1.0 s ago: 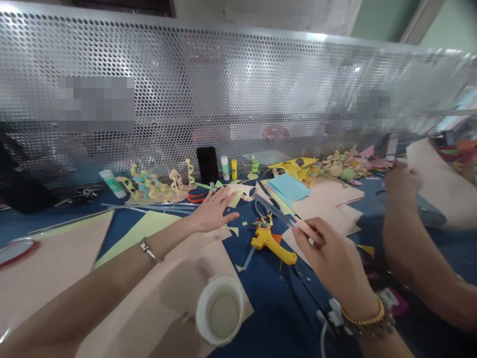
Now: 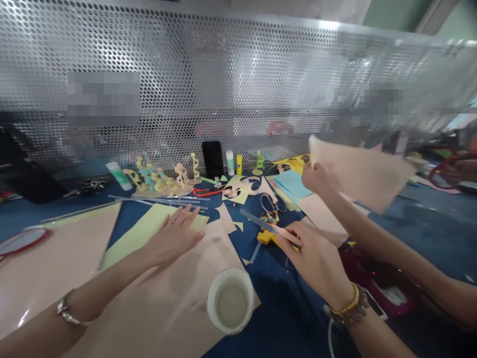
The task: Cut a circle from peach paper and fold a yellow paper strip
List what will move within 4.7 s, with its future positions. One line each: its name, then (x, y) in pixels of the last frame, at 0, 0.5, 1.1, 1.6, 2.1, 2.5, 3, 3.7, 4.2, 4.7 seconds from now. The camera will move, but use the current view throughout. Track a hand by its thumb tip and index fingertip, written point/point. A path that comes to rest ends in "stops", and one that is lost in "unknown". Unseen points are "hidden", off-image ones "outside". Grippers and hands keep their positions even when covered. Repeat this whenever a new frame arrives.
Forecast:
white paper cup: (230, 300) (230, 300) (230, 300) (230, 300) (230, 300) (230, 300) (230, 300) (229, 298) (288, 270) (291, 276)
pink pen: (285, 235) (283, 239) (274, 241) (240, 238) (284, 245) (312, 233) (295, 243) (247, 343) (330, 312) (330, 316)
thin gray ruler: (257, 221) (254, 225) (249, 228) (231, 224) (233, 228) stops
yellow hot glue gun: (270, 237) (270, 237) (270, 237) (270, 237) (272, 235) (296, 211) (279, 228) (275, 239) stops
large peach paper sheet: (171, 298) (171, 298) (171, 298) (171, 298) (171, 298) (171, 298) (171, 298) (153, 318) (155, 313) (164, 306)
left hand: (204, 234)/(199, 210) (186, 241)/(183, 221) (189, 223)/(190, 218) (199, 240)/(206, 229) stops
right hand: (282, 235)/(287, 242) (276, 239)/(282, 244) (269, 241)/(277, 245) (239, 239)/(247, 235) (283, 248)/(284, 237) (300, 229)/(303, 217) (292, 242)/(290, 229) (245, 323)/(240, 319) (304, 293)/(306, 290) (308, 300)/(306, 296)

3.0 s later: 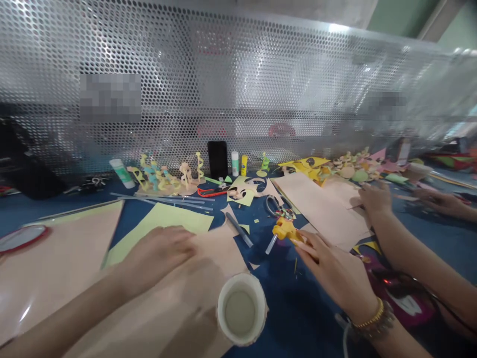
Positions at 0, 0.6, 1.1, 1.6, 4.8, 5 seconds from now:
white paper cup: (241, 309) (241, 304) (301, 275) (304, 281) (269, 290) (270, 270)
pink pen: (304, 247) (263, 353) (350, 322) (348, 326) hidden (289, 308)
yellow hot glue gun: (288, 231) (282, 242) stops
large peach paper sheet: (175, 303) (169, 323) (166, 317) (173, 311) stops
right hand: (301, 246)/(299, 232) (260, 332)/(254, 328) (321, 301)/(323, 298) (324, 308)/(322, 304) (282, 314)/(280, 320) (285, 294)/(275, 293)

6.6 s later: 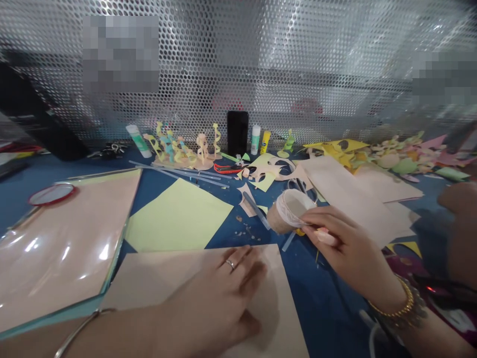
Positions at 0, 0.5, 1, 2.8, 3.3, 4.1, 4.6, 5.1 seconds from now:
white paper cup: (289, 212) (273, 240) (264, 267) hidden hidden (262, 264) (259, 260) (260, 259)
pink pen: (320, 235) (312, 267) (315, 230) (402, 267) (352, 238) (285, 245) (291, 248) (292, 249)
left hand: (265, 325)/(269, 269) (247, 302)/(257, 274) (266, 297)/(263, 238) unknown
right hand: (308, 228)/(299, 223) (295, 259)/(284, 255) (308, 244)/(299, 214) (350, 241)/(347, 225) (327, 230)/(333, 226) (294, 260)/(274, 238) (294, 252)/(279, 239) (292, 254)/(279, 240)

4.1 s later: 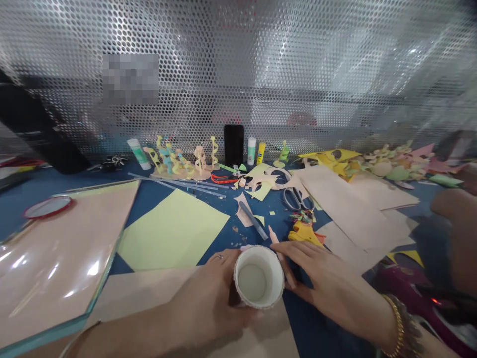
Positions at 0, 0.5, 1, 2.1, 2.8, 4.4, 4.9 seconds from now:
pink pen: (282, 256) (288, 259) (289, 260) (288, 260) (305, 245) (307, 243) (301, 248)
pale yellow paper sheet: (173, 233) (173, 233) (170, 229) (170, 215) (126, 214) stops
left hand: (253, 310)/(255, 271) (247, 287)/(258, 259) (220, 242)/(224, 225) (185, 196)/(179, 199) (225, 303)/(225, 217) unknown
right hand: (292, 272)/(270, 249) (291, 263)/(276, 249) (289, 265)/(275, 251) (289, 264)/(275, 251) (296, 249)/(284, 237) (304, 247)/(305, 252) (299, 252)/(299, 255)

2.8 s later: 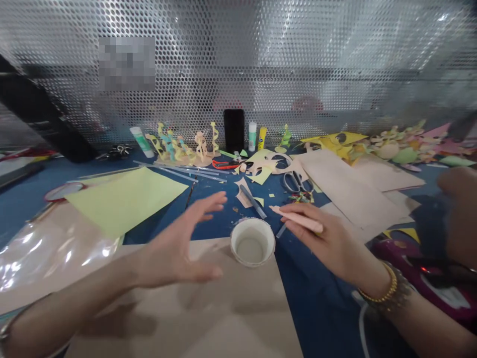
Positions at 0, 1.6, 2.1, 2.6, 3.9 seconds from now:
white paper cup: (252, 243) hidden hidden (257, 239) (262, 243)
pink pen: (298, 219) (301, 218) (295, 223) (300, 236) (280, 301)
right hand: (290, 222)/(279, 213) (297, 221)/(298, 225) (293, 225)/(293, 229) (298, 235)/(302, 243) (279, 296)/(270, 303)

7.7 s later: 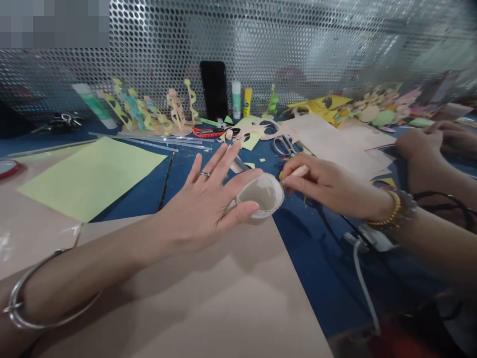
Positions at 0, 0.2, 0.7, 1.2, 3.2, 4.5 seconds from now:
white paper cup: (260, 196) (260, 196) (261, 196) (259, 196) (168, 139) (124, 136)
pink pen: (297, 174) (306, 194) (292, 239) (271, 251) (325, 182) (287, 168)
right hand: (285, 180)/(284, 181) (295, 201)/(291, 198) (297, 244)/(293, 246) (280, 260)/(272, 261) (332, 203)/(331, 186) (281, 167)/(284, 167)

